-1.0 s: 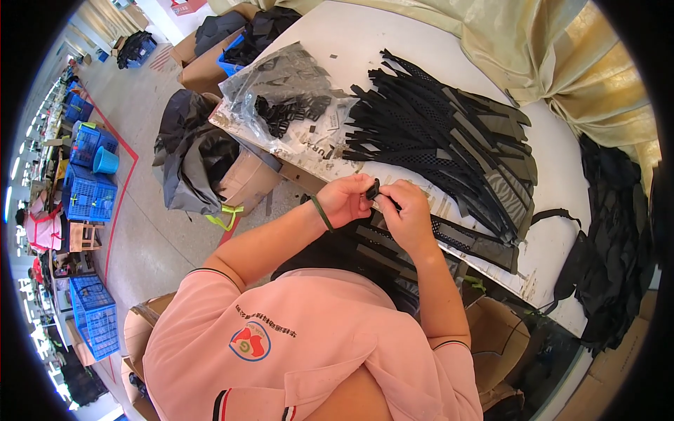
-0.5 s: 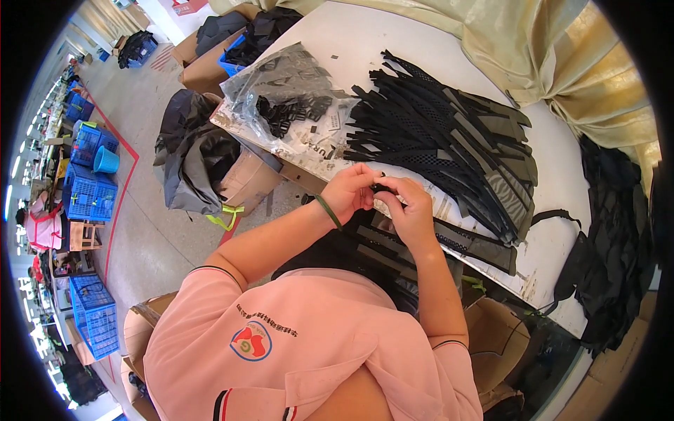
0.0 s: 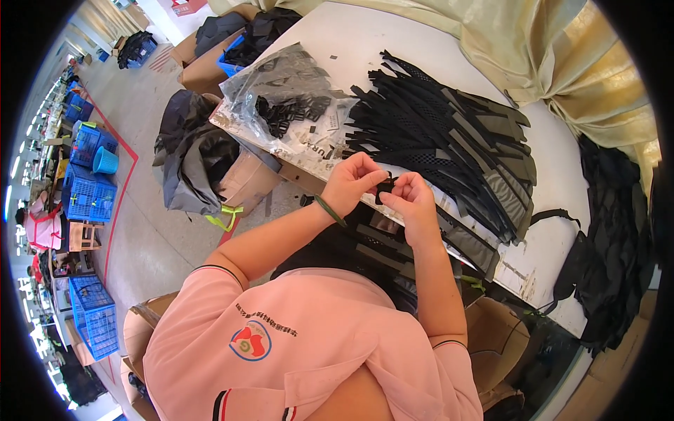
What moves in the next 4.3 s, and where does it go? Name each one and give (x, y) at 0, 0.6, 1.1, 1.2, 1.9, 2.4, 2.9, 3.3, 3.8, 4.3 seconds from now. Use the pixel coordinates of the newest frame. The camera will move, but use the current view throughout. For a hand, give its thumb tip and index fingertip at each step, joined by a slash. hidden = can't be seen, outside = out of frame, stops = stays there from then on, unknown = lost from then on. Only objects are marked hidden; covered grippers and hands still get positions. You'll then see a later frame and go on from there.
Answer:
black and olive mesh shoulder strap: (449, 226) (451, 229) (423, 249) (405, 252) hidden hidden hidden hidden hidden hidden
black plastic buckle: (384, 188) (386, 193) (341, 201) (321, 206) hidden hidden hidden hidden hidden hidden
black and olive mesh shoulder strap: hidden hidden hidden (445, 177) (444, 208) (449, 222) (443, 226) (445, 229) (449, 236) (448, 246)
black plastic buckle: hidden hidden hidden hidden hidden hidden hidden (301, 114) (367, 170) (375, 178)
left hand: (381, 173)/(378, 174) (384, 204)/(387, 193) (342, 215)/(343, 201) (324, 216)/(323, 203) (391, 140)/(401, 148) (365, 167)/(370, 165) (301, 118)/(297, 108) (307, 120)/(301, 112) (364, 174)/(366, 166) (371, 185)/(371, 175)
right hand: (385, 195)/(397, 186) (398, 188)/(397, 185) (448, 169)/(457, 158) (471, 173)/(481, 158) (467, 227)/(462, 220) (409, 193)/(415, 174) (374, 190)/(370, 184) (373, 190)/(369, 184) (377, 191)/(373, 190) (386, 186)/(380, 189)

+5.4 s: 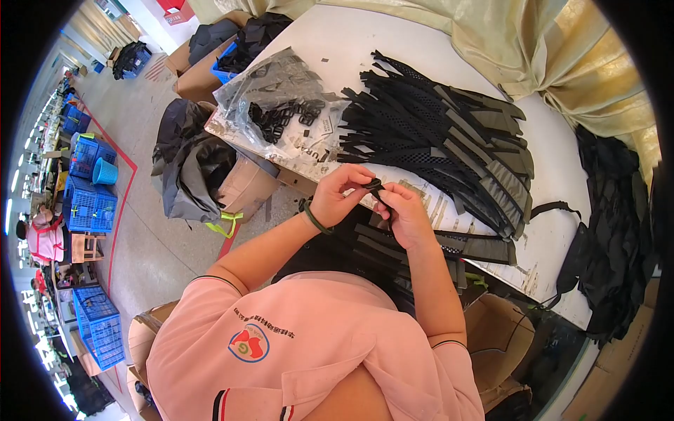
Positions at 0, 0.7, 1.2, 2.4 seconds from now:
black and olive mesh shoulder strap: (449, 243) (450, 244) (449, 244) (449, 228)
black plastic buckle: (373, 185) (378, 188) (380, 185) (390, 194)
left hand: (365, 191)/(368, 182) (368, 197)/(372, 188) (367, 195)/(371, 189) (383, 202)/(382, 191)
right hand: (383, 193)/(378, 195) (387, 194)/(381, 195) (386, 193)/(384, 186) (386, 203)/(398, 196)

